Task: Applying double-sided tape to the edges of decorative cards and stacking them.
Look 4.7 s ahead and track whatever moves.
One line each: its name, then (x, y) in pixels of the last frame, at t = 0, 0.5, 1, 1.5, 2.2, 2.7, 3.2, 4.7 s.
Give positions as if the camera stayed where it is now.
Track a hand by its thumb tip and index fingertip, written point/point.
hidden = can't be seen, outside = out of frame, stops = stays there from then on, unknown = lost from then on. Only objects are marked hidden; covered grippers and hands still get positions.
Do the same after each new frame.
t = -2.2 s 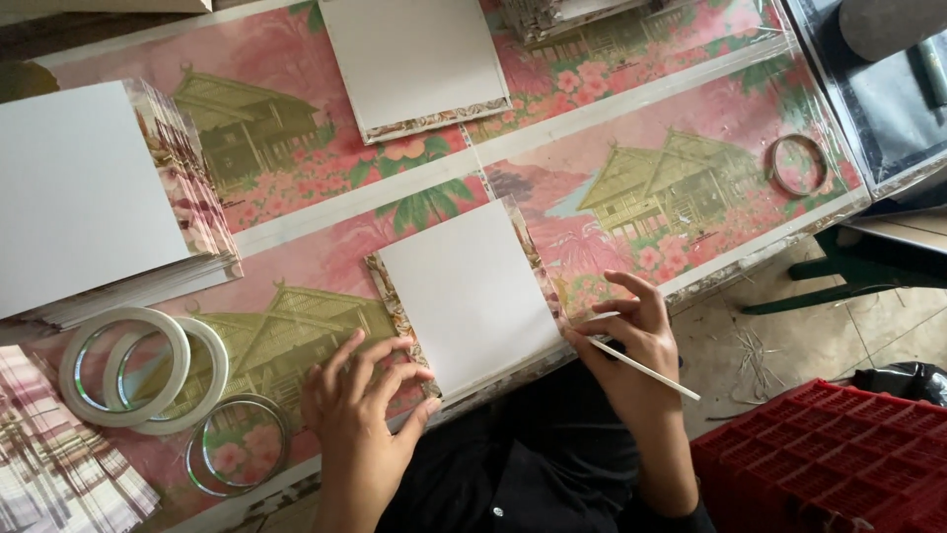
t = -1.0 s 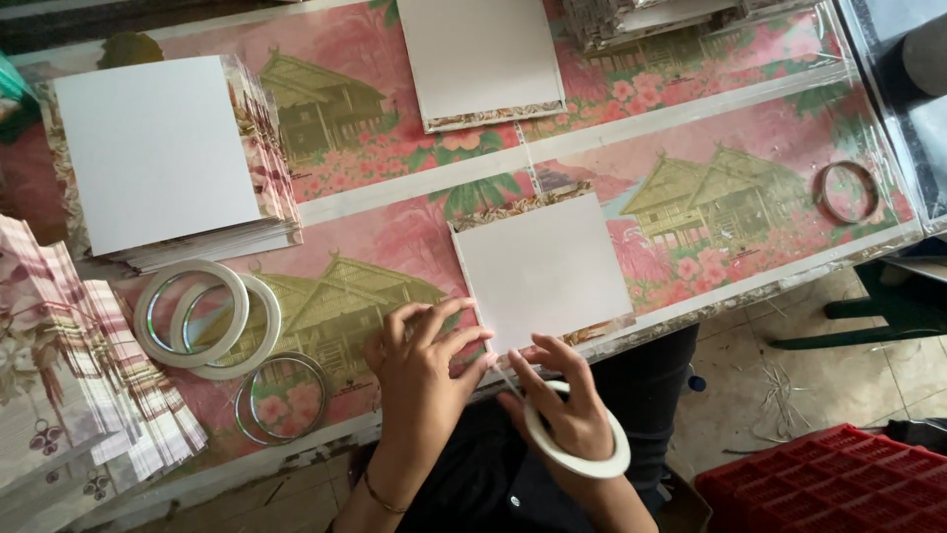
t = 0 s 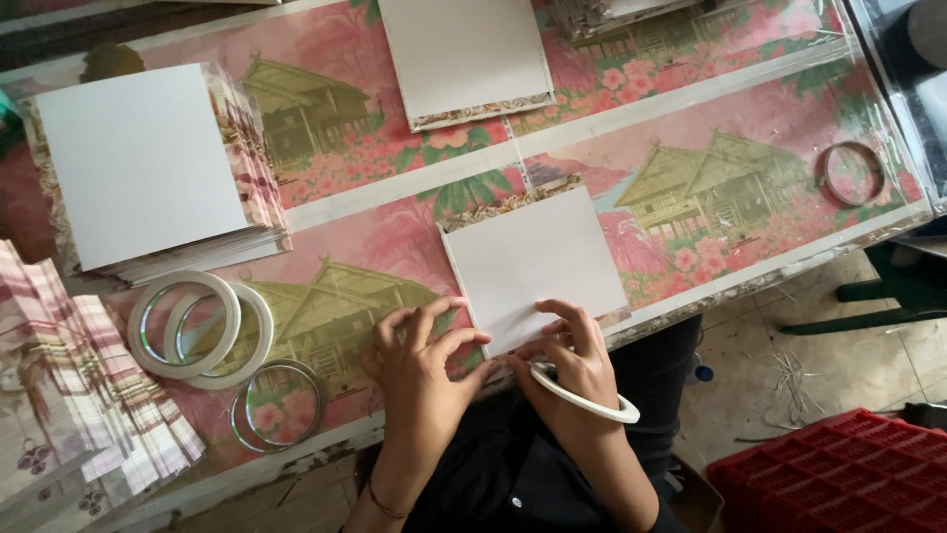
white card with floral borders: (534, 268) (529, 270) (529, 271) (511, 267) (519, 270) (518, 272) (517, 269) (506, 264)
white double-sided tape roll: (583, 392) (711, 356) (695, 350) (604, 399) (580, 427) (579, 388) (578, 384) (626, 386)
left hand: (493, 366)/(486, 346) (494, 368)/(483, 349) (490, 368)/(482, 352) (443, 319)/(408, 292) (484, 367)/(465, 334) (482, 374)/(469, 332) (491, 373)/(472, 338) (416, 322)/(387, 289)
right hand: (514, 356)/(523, 356) (631, 313)/(642, 317) (626, 311)/(635, 311) (536, 368)/(542, 367) (513, 378)/(511, 375) (505, 358)/(515, 359) (505, 360)/(515, 357) (568, 357)/(564, 351)

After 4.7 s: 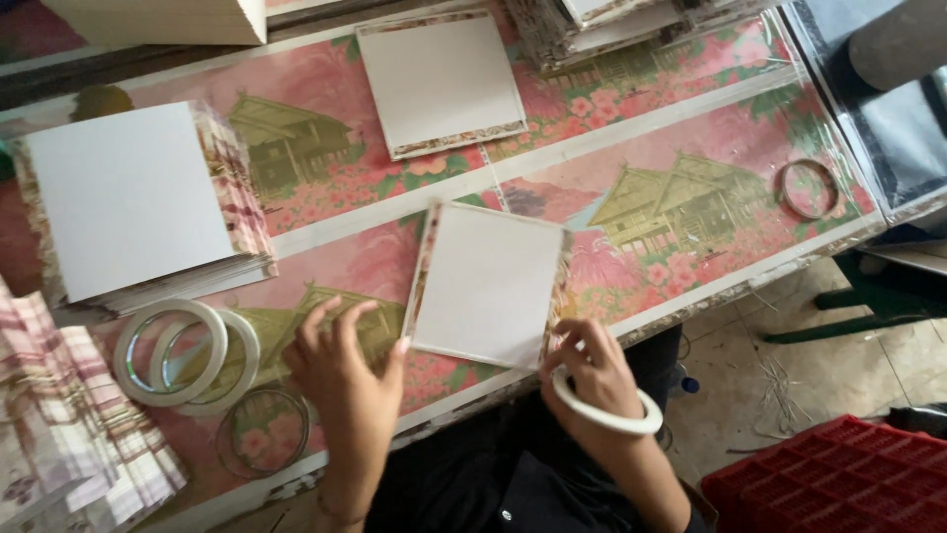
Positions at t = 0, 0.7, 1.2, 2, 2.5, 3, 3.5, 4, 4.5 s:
white card with floral borders: (487, 284) (485, 274) (489, 276) (492, 272) (494, 272) (464, 279) stops
white double-sided tape roll: (607, 400) (566, 429) (568, 391) (660, 326) (663, 307) (601, 381) (614, 390) (630, 435) (606, 325)
left hand: (401, 343)/(372, 313) (477, 375)/(457, 355) (477, 383)/(465, 367) (485, 382)/(462, 366) (485, 381)/(463, 367) (394, 360)/(356, 330) (531, 352)/(505, 287) (535, 351)/(502, 286) (549, 396)/(508, 291)
right hand: (550, 373)/(546, 367) (496, 393)/(491, 362) (495, 364)/(503, 361) (583, 301)/(588, 296) (595, 286)/(598, 285) (543, 347)/(545, 344) (559, 356)/(557, 347) (562, 378)/(564, 379) (561, 286)/(561, 265)

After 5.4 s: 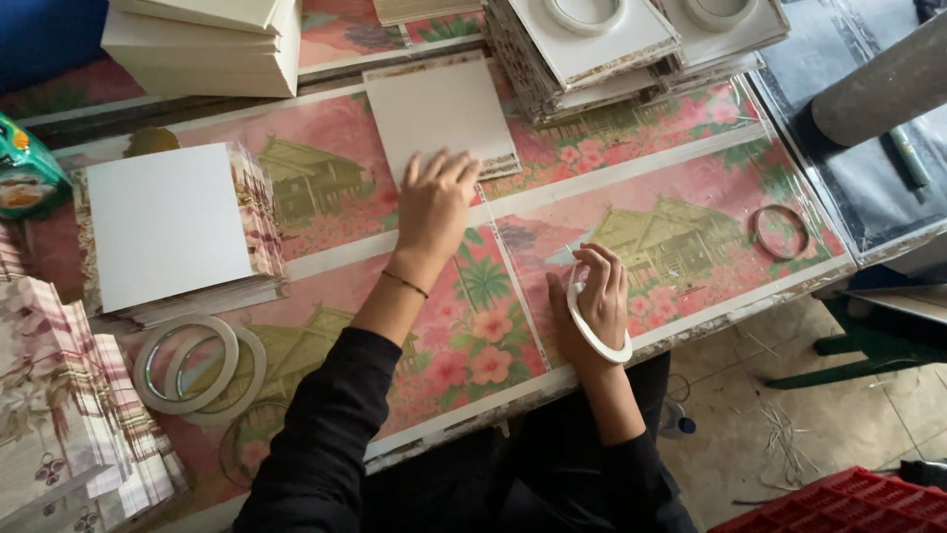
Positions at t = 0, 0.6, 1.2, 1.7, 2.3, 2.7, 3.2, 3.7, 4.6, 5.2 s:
white card with floral borders: (169, 225) (215, 240) (360, 259) (360, 259) (407, 291) (452, 324) stops
white double-sided tape roll: (598, 314) (594, 319) (594, 322) (596, 331) (600, 362) (529, 435) (505, 434) (499, 431) (620, 380) (610, 380)
left hand: (467, 196)/(477, 167) (337, 309)/(257, 261) (467, 274)/(450, 220) (324, 355)/(327, 347) (413, 396)/(404, 348) (398, 414)/(430, 380) (419, 409)/(413, 399) (418, 411)/(415, 400) (426, 418)/(407, 403) (424, 418)/(407, 403)
right hand: (548, 275)/(577, 256) (538, 284)/(565, 260) (539, 283)/(562, 262) (546, 284)/(562, 269) (556, 313)/(554, 305) (462, 404)/(462, 400) (438, 413)/(436, 414) (432, 407)/(436, 407) (549, 354)/(559, 351) (548, 350)/(557, 349)

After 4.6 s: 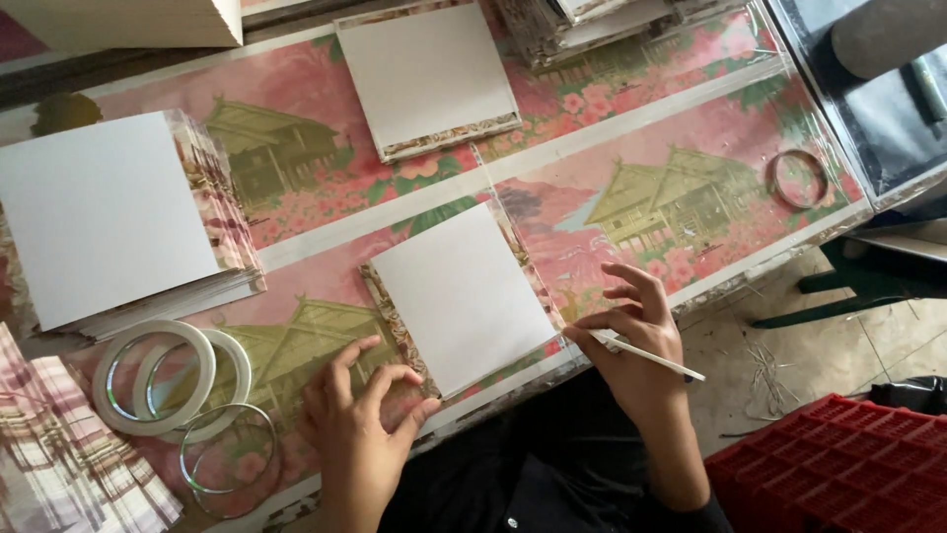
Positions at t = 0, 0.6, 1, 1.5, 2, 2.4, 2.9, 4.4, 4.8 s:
white card with floral borders: (463, 299) (463, 299) (481, 301) (486, 292) (487, 292) (487, 292) (489, 293) (493, 300) (495, 299)
white double-sided tape roll: (648, 355) (632, 352) (553, 431) (560, 448) (558, 406) (564, 403) (672, 344) (580, 443) (575, 427)
left hand: (437, 406)/(415, 393) (435, 407)/(415, 393) (436, 363)/(420, 345) (467, 393)/(448, 365) (460, 398)/(457, 380) (471, 390)/(459, 380) (471, 393)/(455, 384) (480, 397)/(459, 361) (485, 406)/(462, 360)
right hand: (568, 330)/(578, 326) (563, 324)/(573, 322) (491, 403)/(500, 401) (485, 419)/(484, 382) (483, 380)/(494, 379) (488, 381)/(489, 374) (595, 316)/(605, 315) (510, 406)/(506, 400) (505, 397)/(509, 394)

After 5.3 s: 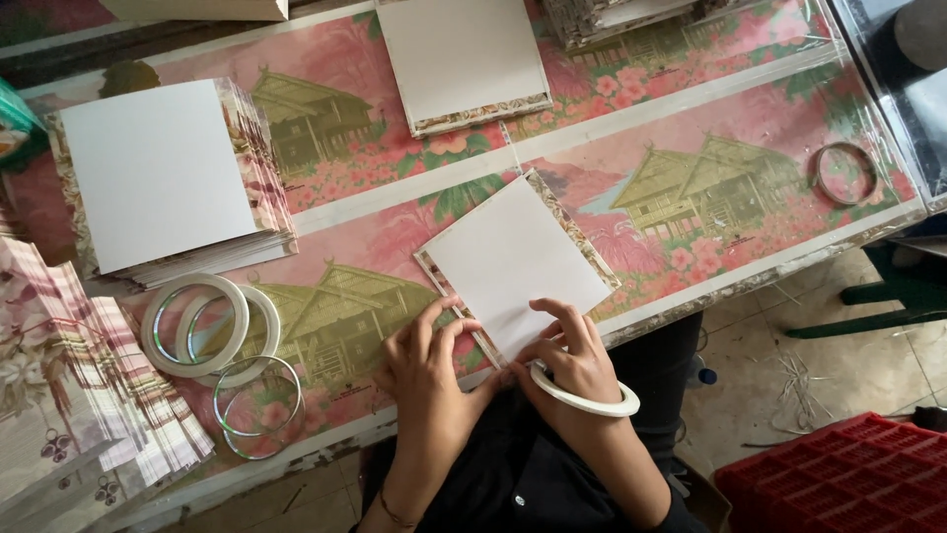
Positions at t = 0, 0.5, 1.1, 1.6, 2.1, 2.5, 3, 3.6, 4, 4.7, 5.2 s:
white card with floral borders: (515, 271) (514, 269) (512, 268) (489, 268) (487, 264) (489, 264) (486, 262) (486, 262) (465, 264) (464, 266) (495, 320)
white double-sided tape roll: (583, 389) (649, 346) (683, 310) (569, 396) (574, 410) (571, 377) (602, 345) (657, 292) (608, 355) (613, 395) (619, 437)
left hand: (509, 370)/(480, 334) (501, 377)/(479, 336) (498, 375)/(478, 333) (447, 325)/(426, 296) (479, 369)/(461, 345) (479, 371)/(464, 343) (486, 368)/(460, 350) (483, 366)/(457, 351) (422, 339)/(383, 307) (539, 331)/(519, 284) (558, 444)/(526, 344)
right hand: (518, 361)/(524, 359) (578, 320)/(579, 317) (615, 282)/(622, 285) (512, 365)/(511, 368) (507, 375)/(506, 365) (500, 352)/(510, 348) (529, 330)/(534, 323) (595, 278)/(597, 272) (548, 326)/(553, 323) (558, 353)/(559, 352) (564, 392)/(584, 369)

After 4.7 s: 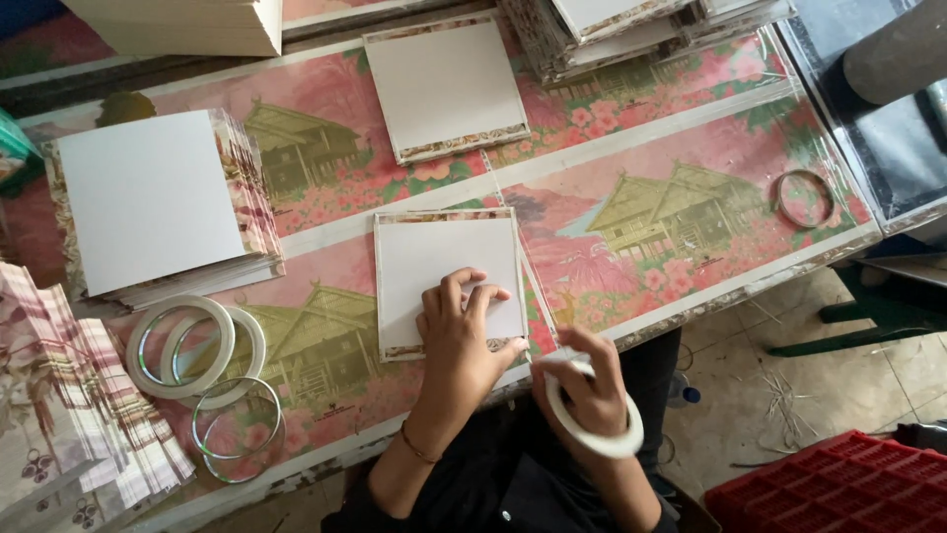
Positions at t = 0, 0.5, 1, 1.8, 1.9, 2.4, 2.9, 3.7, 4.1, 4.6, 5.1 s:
white card with floral borders: (450, 284) (480, 337) (473, 96) (434, 95) stops
white card with floral borders: (149, 201) (149, 201) (149, 201) (419, 286) (436, 290) (443, 297) (442, 292) (446, 292) (448, 293) (471, 292) (472, 292)
white double-sided tape roll: (592, 407) (601, 451) (613, 185) (639, 373) (625, 387) (502, 406) (487, 404) (609, 362) (597, 367) (508, 430) (537, 435)
left hand: (522, 347)/(502, 301) (542, 459)/(509, 358) (321, 309)/(244, 266) (506, 388)/(469, 331) (470, 373)/(478, 352) (400, 373)/(393, 373) (399, 380)/(392, 376) (405, 394)/(383, 375) (403, 391)/(384, 370) (436, 364)/(430, 357) (450, 394)/(436, 375)
right hand: (539, 367)/(540, 367) (547, 407)/(567, 384) (566, 144)/(590, 120) (588, 324)/(581, 312) (565, 335)/(556, 326) (425, 386)/(424, 383) (413, 385)/(415, 384) (542, 334)/(551, 334) (540, 333)/(550, 332) (448, 399)/(454, 391) (470, 402)/(474, 387)

